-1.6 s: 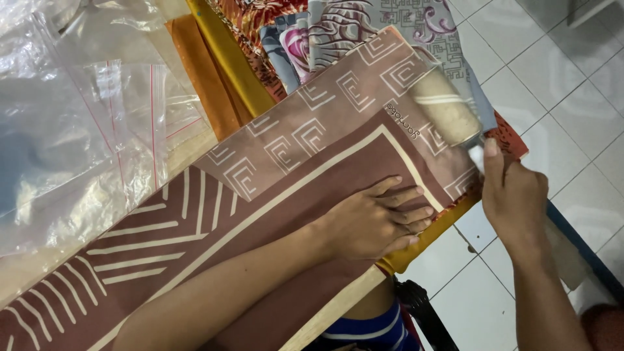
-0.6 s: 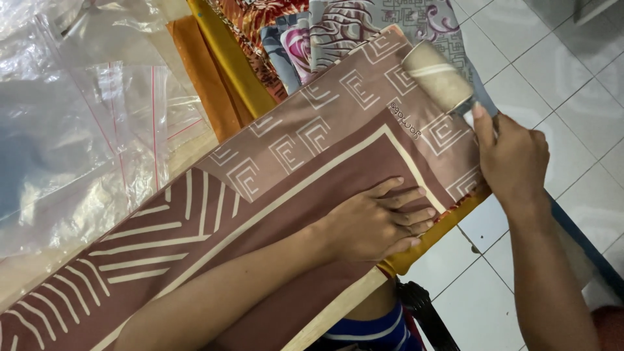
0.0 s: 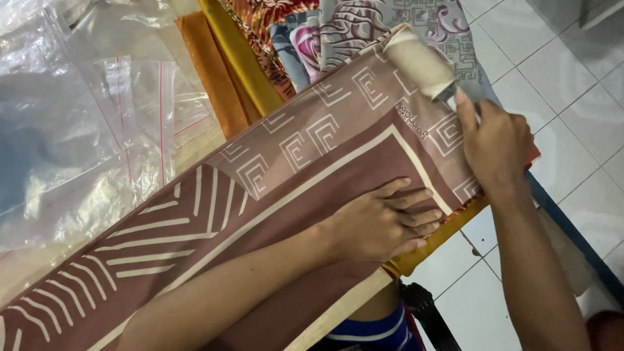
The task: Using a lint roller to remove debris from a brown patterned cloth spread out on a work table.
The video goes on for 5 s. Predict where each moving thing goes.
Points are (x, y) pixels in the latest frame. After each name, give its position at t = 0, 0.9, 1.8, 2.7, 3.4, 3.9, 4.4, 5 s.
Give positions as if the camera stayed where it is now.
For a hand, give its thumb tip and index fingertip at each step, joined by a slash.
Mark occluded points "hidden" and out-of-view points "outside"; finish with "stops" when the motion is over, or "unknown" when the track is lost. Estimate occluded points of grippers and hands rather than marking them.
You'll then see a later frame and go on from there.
lint roller with white handle: (429, 74) (433, 60) (434, 59) (453, 45) (451, 98) (469, 185) (473, 124) (484, 179)
left hand: (422, 248)/(439, 224) (436, 241)/(444, 220) (402, 115)/(388, 64) (401, 114)/(380, 65) (380, 103)/(382, 63) stops
right hand: (460, 98)/(473, 125) (461, 84)/(464, 118) (453, 91)/(462, 114) (488, 75)/(481, 85) (498, 78)/(520, 111) (513, 148)/(540, 163) (531, 98)/(546, 121) (533, 137)/(545, 155)

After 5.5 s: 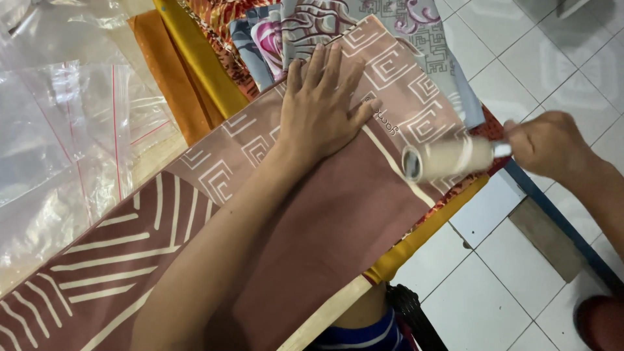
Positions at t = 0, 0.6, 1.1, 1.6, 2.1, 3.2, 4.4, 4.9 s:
lint roller with white handle: (462, 156) (461, 121) (482, 123) (470, 145) (487, 122) (453, 190) (408, 188) (443, 179)
left hand: (377, 103)/(361, 62) (376, 103)/(360, 58) (375, 100)/(359, 59) (376, 102)/(360, 59) (375, 102)/(359, 58) (374, 102)/(360, 61) (373, 103)/(359, 61) (364, 79)/(356, 39)
right hand: (512, 130)/(524, 151) (532, 109)/(535, 125) (519, 108)/(525, 124) (523, 129)/(526, 142) (538, 118)/(538, 134) (504, 148)/(529, 167) (464, 138)/(483, 163) (497, 128)/(507, 149)

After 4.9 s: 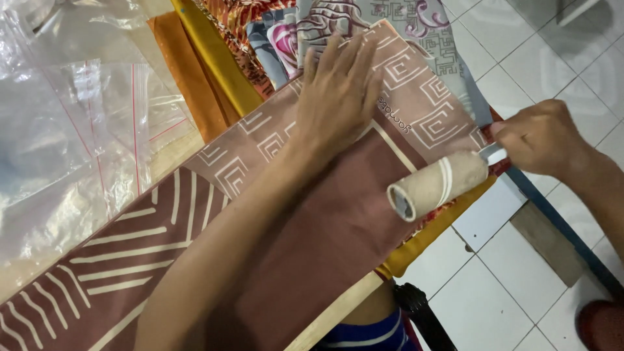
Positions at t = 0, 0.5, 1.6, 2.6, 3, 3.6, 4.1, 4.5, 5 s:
lint roller with white handle: (452, 177) (426, 159) (347, 67) (393, 58) (377, 25) (367, 93) (358, 105) (377, 157) (410, 222)
left hand: (381, 77)/(373, 39) (421, 283)/(434, 225) (422, 283)/(435, 226) (425, 279)/(435, 219) (425, 281)/(436, 222) (383, 160)/(351, 197) (306, 89)/(278, 94) (303, 87)/(282, 90) (303, 85)/(283, 90)
right hand: (506, 128)/(516, 148) (469, 105)/(481, 122) (384, 16)/(406, 41) (437, 14)/(451, 32) outside/(452, 19) (431, 57)/(449, 92) (416, 64)/(442, 97) (423, 112)/(449, 133) (443, 160)/(464, 171)

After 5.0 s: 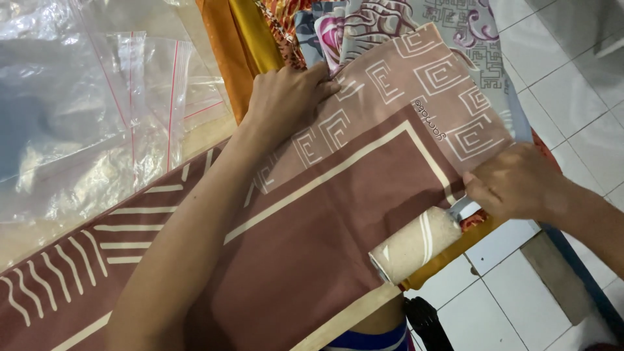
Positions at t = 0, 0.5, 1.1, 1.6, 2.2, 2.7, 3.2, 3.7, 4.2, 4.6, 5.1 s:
lint roller with white handle: (428, 236) (383, 204) (401, 206) (431, 239) (436, 159) (412, 159) (375, 88) (404, 80) (370, 73) (349, 101) (347, 107)
left hand: (339, 82)/(318, 84) (339, 81)/(317, 84) (337, 81)/(316, 83) (337, 80)/(316, 83) (339, 55)/(316, 58) (392, 283)/(407, 231) (388, 299)/(410, 230) (389, 299)/(413, 232) (389, 300)/(412, 235) (311, 171)/(298, 188) (288, 110)/(262, 109)
right hand: (472, 176)/(491, 190) (440, 156)/(467, 185) (464, 162)/(482, 186) (465, 184)/(482, 188) (503, 123)/(526, 145) (461, 111)/(484, 132) (421, 43)/(445, 66) (442, 53)/(442, 54) (427, 30)/(451, 70) (394, 66)/(428, 107) (393, 76)/(431, 109)

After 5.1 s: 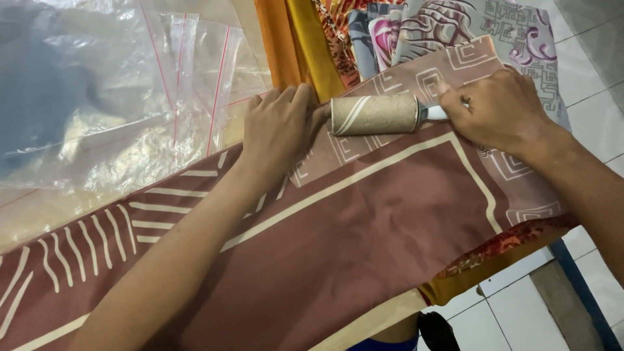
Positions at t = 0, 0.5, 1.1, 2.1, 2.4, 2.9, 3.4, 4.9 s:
lint roller with white handle: (390, 114) (394, 137) (415, 217) (448, 251) (407, 202) (417, 262) (419, 274) (360, 76)
left hand: (333, 110)/(306, 106) (329, 102)/(305, 110) (324, 99)/(306, 109) (324, 99)/(306, 108) (326, 100)/(306, 108) (326, 98)/(306, 107) (325, 93)/(306, 96) (372, 336)/(404, 300)
right hand: (444, 87)/(480, 126) (452, 110)/(476, 140) (463, 177)/(484, 200) (489, 208)/(504, 215) (466, 175)/(490, 207) (465, 214)/(493, 238) (472, 222)/(497, 248) (404, 78)/(410, 89)

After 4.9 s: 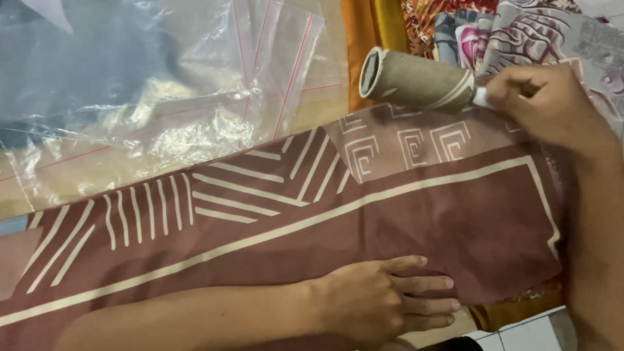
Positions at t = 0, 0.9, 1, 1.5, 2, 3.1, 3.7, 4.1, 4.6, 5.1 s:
lint roller with white handle: (434, 85) (418, 121) (417, 168) (413, 111) (405, 104) (401, 119) (410, 165) (406, 119) (406, 106) (441, 145)
left hand: outside/(451, 323) outside/(452, 324) outside/(452, 323) outside/(452, 322) outside/(451, 324) outside/(450, 324) outside/(451, 324) (415, 350)/(450, 325) outside/(454, 323) (346, 146)/(360, 124)
right hand: (485, 92)/(485, 105) (484, 132)/(479, 118) (481, 154)/(475, 142) (474, 126)/(478, 127) (460, 119)/(469, 111) (463, 134)/(463, 113) (475, 158)/(470, 141) (465, 133)/(466, 120) (462, 114)/(474, 120) (525, 119)/(572, 166)

